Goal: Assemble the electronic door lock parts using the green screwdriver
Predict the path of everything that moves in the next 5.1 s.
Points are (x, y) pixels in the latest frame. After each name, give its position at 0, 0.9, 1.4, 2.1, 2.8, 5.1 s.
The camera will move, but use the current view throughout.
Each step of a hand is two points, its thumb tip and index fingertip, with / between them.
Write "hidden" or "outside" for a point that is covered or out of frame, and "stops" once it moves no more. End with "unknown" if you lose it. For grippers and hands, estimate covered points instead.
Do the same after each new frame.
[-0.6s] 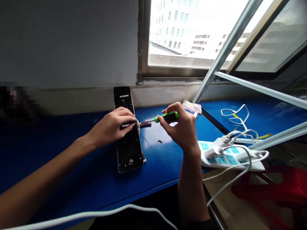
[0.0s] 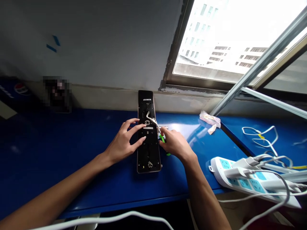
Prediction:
long black metal back plate: (148, 130) (147, 130) (147, 119) hidden (201, 130) (189, 138)
white wrapped cable harness: (155, 122) (155, 122) (155, 122) (167, 103) (171, 133) (168, 124)
left hand: (144, 137)/(146, 126) (144, 137)/(142, 120) (137, 123)/(139, 108) (177, 100)/(169, 109) (173, 123)/(166, 126) (173, 110)/(171, 113)
right hand: (163, 141)/(160, 136) (145, 105)/(144, 107) (153, 93)/(150, 95) (202, 78)/(197, 75) (191, 102)/(189, 103) (159, 112)/(155, 100)

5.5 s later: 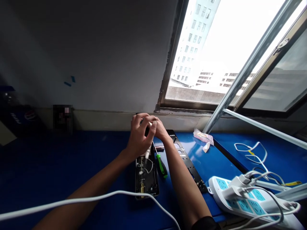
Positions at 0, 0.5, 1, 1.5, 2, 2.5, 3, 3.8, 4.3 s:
white wrapped cable harness: (149, 148) (150, 137) (152, 139) (152, 139) (154, 136) (153, 135) (156, 134) (167, 140) (156, 144)
left hand: (153, 124)/(155, 120) (149, 126)/(150, 120) (152, 128)/(153, 122) (152, 128)/(152, 122) (144, 124)/(145, 119) (144, 125)/(146, 120) (145, 124)/(146, 117) (148, 123)/(152, 120) (156, 127)/(155, 123)
right hand: (145, 126)/(146, 122) (145, 123)/(146, 120) (146, 123)/(147, 120) (150, 124)/(148, 128) (148, 122)/(145, 124) (147, 123)/(145, 127) (147, 122)/(144, 125) (152, 119)/(149, 121) (163, 127)/(161, 128)

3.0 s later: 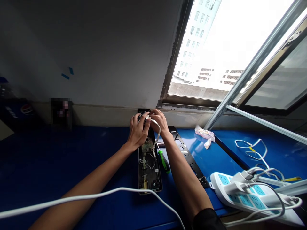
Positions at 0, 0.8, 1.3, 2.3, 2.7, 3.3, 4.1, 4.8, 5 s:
white wrapped cable harness: (159, 130) (171, 136) (161, 141) (184, 150) (183, 152) (183, 152) stops
left hand: (148, 120)/(149, 113) (152, 119)/(156, 116) (160, 123)/(158, 119) (167, 139)/(169, 137) (170, 146)/(173, 146) (171, 148)/(174, 149) stops
right hand: (149, 118)/(147, 121) (155, 115)/(152, 116) (167, 123)/(165, 124) (173, 141)/(175, 143) (175, 146)/(176, 143) unknown

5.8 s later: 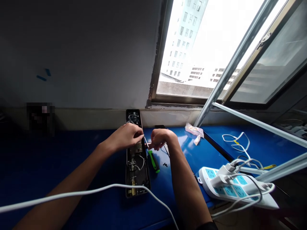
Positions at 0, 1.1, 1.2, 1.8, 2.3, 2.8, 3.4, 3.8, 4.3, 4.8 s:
small square metal plate: (136, 147) (142, 140) (149, 141) (162, 152) stops
small dark metal cam piece: hidden hidden hidden hidden hidden (132, 139) (158, 145) (160, 147) (162, 149) (160, 152)
left hand: (143, 136)/(143, 138) (144, 139)/(144, 135) (150, 139)/(149, 136) (160, 150)/(159, 148) (152, 140)/(151, 140) (135, 142)/(137, 140) (158, 146)/(157, 147) (162, 151)/(161, 153) (162, 151)/(160, 151) (141, 140)/(141, 140)
right hand: (148, 145)/(150, 144) (151, 132)/(158, 132) (155, 130)/(161, 130) (164, 127)/(169, 129) (160, 127)/(165, 128) (152, 130)/(158, 130) (159, 127)/(164, 127) (164, 125)/(170, 126) (164, 125)/(169, 126) (154, 133)/(158, 131)

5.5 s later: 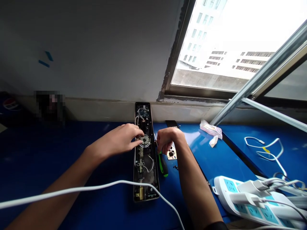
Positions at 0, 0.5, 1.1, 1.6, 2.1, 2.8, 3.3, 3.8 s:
green and black screwdriver: (162, 162) (162, 160) (174, 144) (182, 130) (170, 121) (148, 123) (142, 127) (146, 128)
left hand: (142, 142)/(144, 139) (143, 143)/(146, 139) (141, 138)/(143, 136) (137, 133)/(139, 134) (137, 141)/(142, 143) (137, 148)/(138, 151) (138, 151)/(143, 153) (137, 152)/(140, 154)
right hand: (155, 153)/(157, 153) (155, 153)/(156, 150) (166, 140)/(166, 135) (179, 135)/(177, 127) (163, 130)/(167, 120) (145, 130)/(144, 120) (140, 131)/(138, 122) (144, 130)/(142, 124)

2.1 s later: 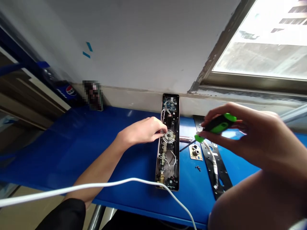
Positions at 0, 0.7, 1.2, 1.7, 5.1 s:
green and black screwdriver: (210, 129) (184, 130) (178, 134) (181, 135) (178, 138)
left hand: (162, 135)/(166, 137) (162, 142)/(163, 145) (163, 145)/(167, 148) (162, 146)/(164, 148) unknown
right hand: (198, 136)/(204, 123) (176, 134)/(177, 122) (172, 134)/(170, 124) (176, 133)/(174, 126) (163, 131)/(166, 123)

